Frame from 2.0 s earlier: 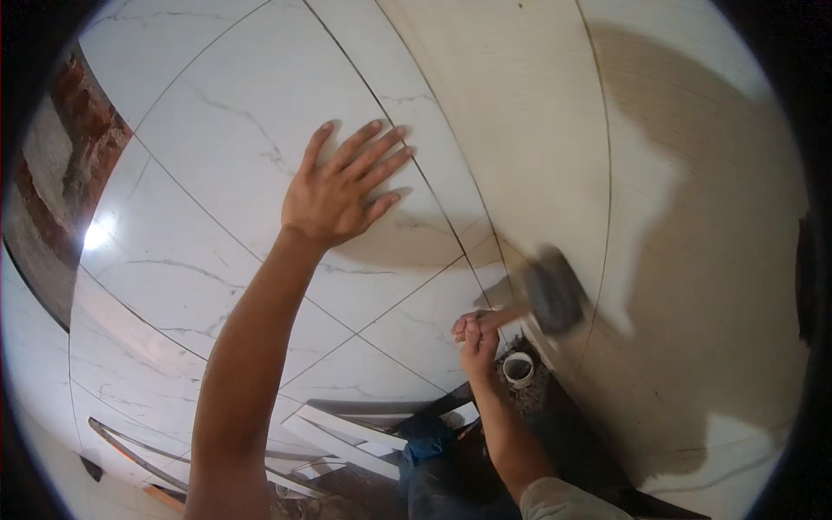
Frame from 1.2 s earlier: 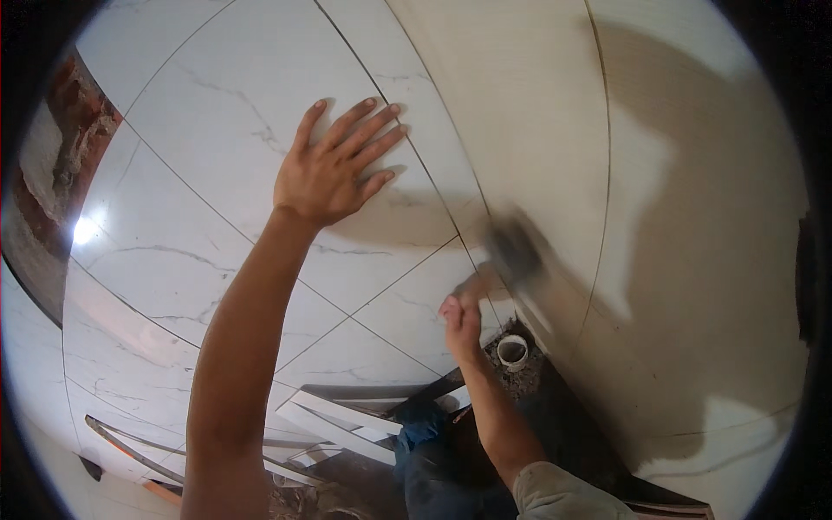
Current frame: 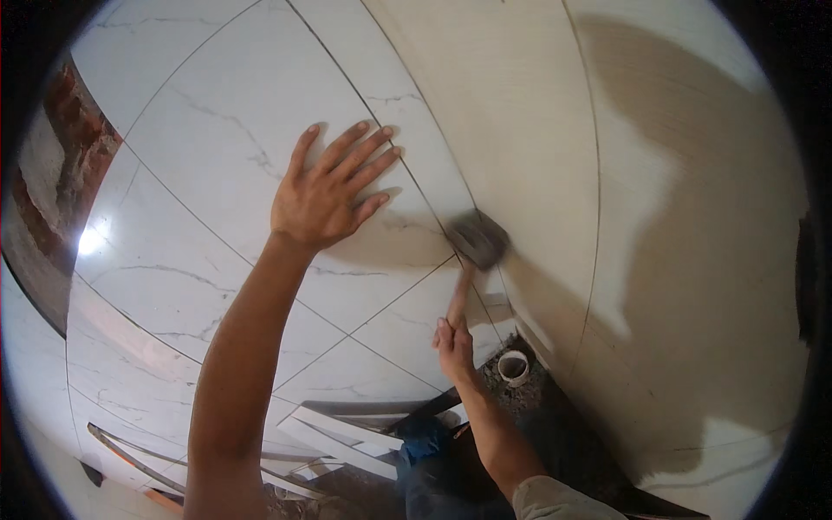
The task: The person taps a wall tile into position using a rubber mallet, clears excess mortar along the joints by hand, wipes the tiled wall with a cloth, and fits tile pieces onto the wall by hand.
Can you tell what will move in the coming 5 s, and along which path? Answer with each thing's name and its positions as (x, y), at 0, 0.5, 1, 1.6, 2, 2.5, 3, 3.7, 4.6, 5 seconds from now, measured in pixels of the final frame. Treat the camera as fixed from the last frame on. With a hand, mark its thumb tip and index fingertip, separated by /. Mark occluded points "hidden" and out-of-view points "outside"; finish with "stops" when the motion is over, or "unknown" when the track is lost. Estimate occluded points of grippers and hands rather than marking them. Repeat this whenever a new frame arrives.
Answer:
rubber mallet with wooden handle: (472, 256) (533, 335) (552, 371) (541, 363) (492, 267) (503, 273) (553, 360) (502, 264) (543, 293) (503, 241)
right hand: (453, 325)/(450, 319) (470, 327)/(465, 319) (467, 328)/(461, 322) (456, 330)/(454, 323) (446, 322)/(446, 322) (456, 318)/(455, 315) (465, 316)/(459, 310) (446, 319)/(442, 319) (437, 302)/(442, 298) (444, 291)/(445, 292)

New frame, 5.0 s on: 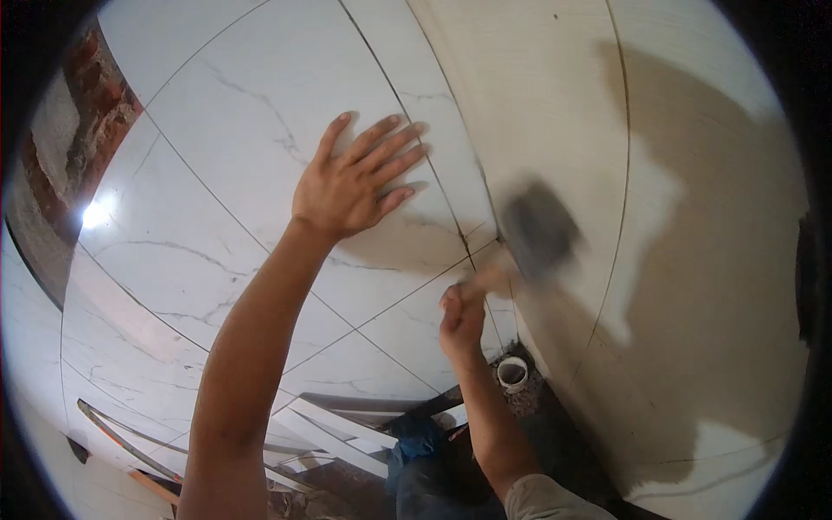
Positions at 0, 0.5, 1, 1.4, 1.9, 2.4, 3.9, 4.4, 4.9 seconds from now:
rubber mallet with wooden handle: (520, 248) (554, 307) (549, 256) (513, 221) (550, 290) (565, 295) (477, 189) (530, 224) (567, 251)
right hand: (458, 292)/(458, 293) (450, 295)/(454, 290) (451, 280)/(458, 274) (455, 287)/(462, 282) (466, 290)/(465, 287) (463, 287)/(458, 291) (453, 280)/(464, 281) (453, 278)/(460, 283) (471, 268)/(478, 266)

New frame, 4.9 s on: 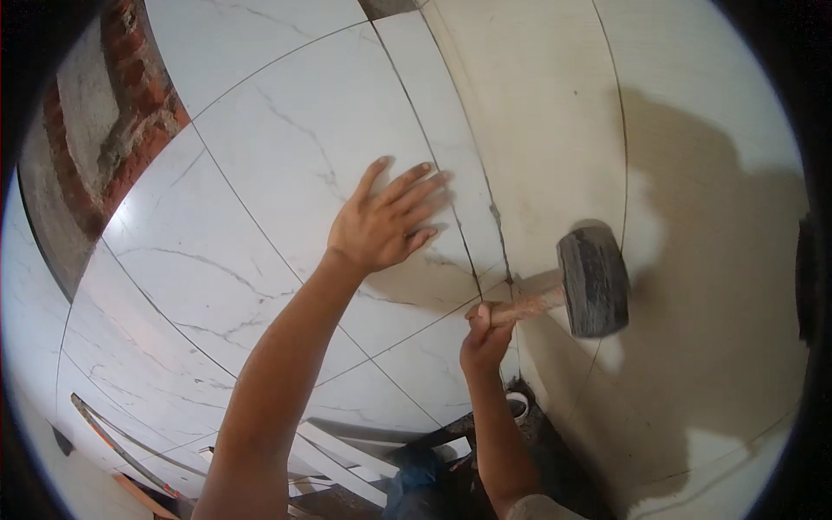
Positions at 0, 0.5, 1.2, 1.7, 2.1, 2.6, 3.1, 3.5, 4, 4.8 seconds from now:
rubber mallet with wooden handle: (567, 290) (534, 212) (553, 250) (508, 209) (574, 274) (534, 277) (554, 353) (517, 308) (508, 297) (520, 301)
left hand: (437, 231)/(449, 196) (423, 216)/(446, 174) unknown
right hand: (479, 306)/(486, 305) (490, 309)/(500, 303) (465, 280)/(479, 279) (463, 283)/(477, 281) (471, 290)/(480, 289) (480, 330)/(487, 330) (479, 350)/(480, 348) (473, 355)/(476, 352) (474, 350)/(483, 347) (470, 350)/(474, 345)

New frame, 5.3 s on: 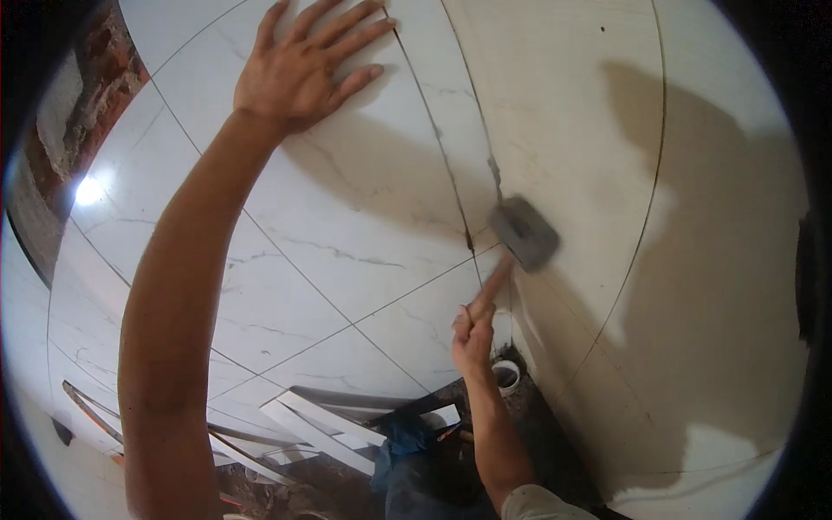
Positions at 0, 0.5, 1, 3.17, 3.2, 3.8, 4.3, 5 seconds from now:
rubber mallet with wooden handle: (514, 251) (530, 264) (555, 236) (493, 71) (505, 73) (494, 101) (510, 122) (555, 291)
left hand: (380, 64)/(393, 12) (383, 64)/(397, 12) (380, 68)/(398, 23) (385, 61)/(400, 21) (385, 61)/(399, 21) (389, 64)/(405, 22) (391, 68)/(402, 24) (403, 61)/(405, 11)
right hand: (460, 310)/(473, 303) (470, 313)/(483, 311) (471, 285)/(478, 280) (459, 201)/(478, 206) (459, 203)/(477, 208) (467, 221)/(480, 226) (471, 235)/(487, 240) (494, 316)/(501, 315)

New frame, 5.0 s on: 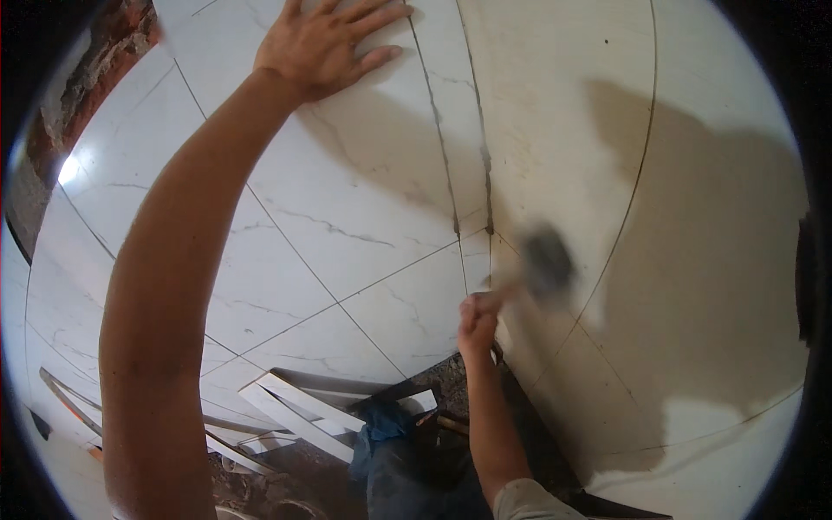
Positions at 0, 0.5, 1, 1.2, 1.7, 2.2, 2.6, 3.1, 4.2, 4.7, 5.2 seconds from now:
rubber mallet with wooden handle: (529, 276) (527, 271) (497, 249) (520, 273) (527, 300) (514, 267) (556, 291) (501, 236) (512, 253) (484, 231) (552, 232)
left hand: (404, 50)/(410, 4) (386, 52)/(395, 3) (388, 52)/(398, 5) unknown
right hand: (471, 299)/(477, 298) (463, 296)/(467, 295) (457, 297)/(471, 294) (467, 296)/(477, 295) (468, 309)/(484, 302) (460, 301)/(469, 295) (467, 300)/(474, 295) (461, 305)/(472, 306) (456, 299)/(464, 296) (461, 296)/(472, 296) (504, 317)/(507, 309)

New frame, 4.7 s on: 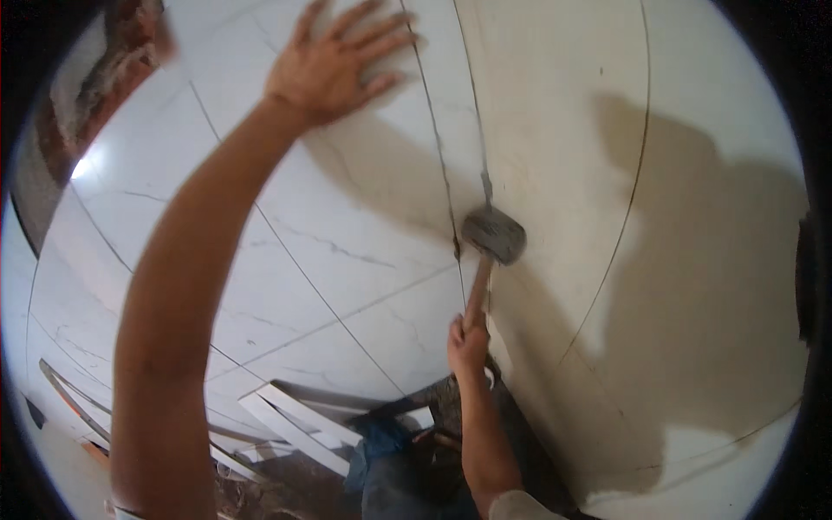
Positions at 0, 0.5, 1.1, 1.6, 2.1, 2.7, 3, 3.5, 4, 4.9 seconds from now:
rubber mallet with wooden handle: (489, 253) (554, 258) (525, 159) (530, 131) (490, 287) (452, 426) (441, 458) (441, 458) (441, 458) hidden
left hand: (407, 65)/(417, 19) (406, 78)/(416, 40) (413, 82)/(423, 45) (424, 72)/(433, 38) (425, 73)/(432, 32) (106, 167)/(90, 140) (111, 157)/(98, 127) unknown
right hand: (463, 318)/(474, 318) (503, 340)/(507, 332) (478, 244)/(488, 248) (483, 211)/(494, 210) (452, 369)/(459, 378) (441, 417)/(457, 407) (506, 206)/(520, 163) (514, 206)/(508, 152) (509, 275)/(507, 227) outside

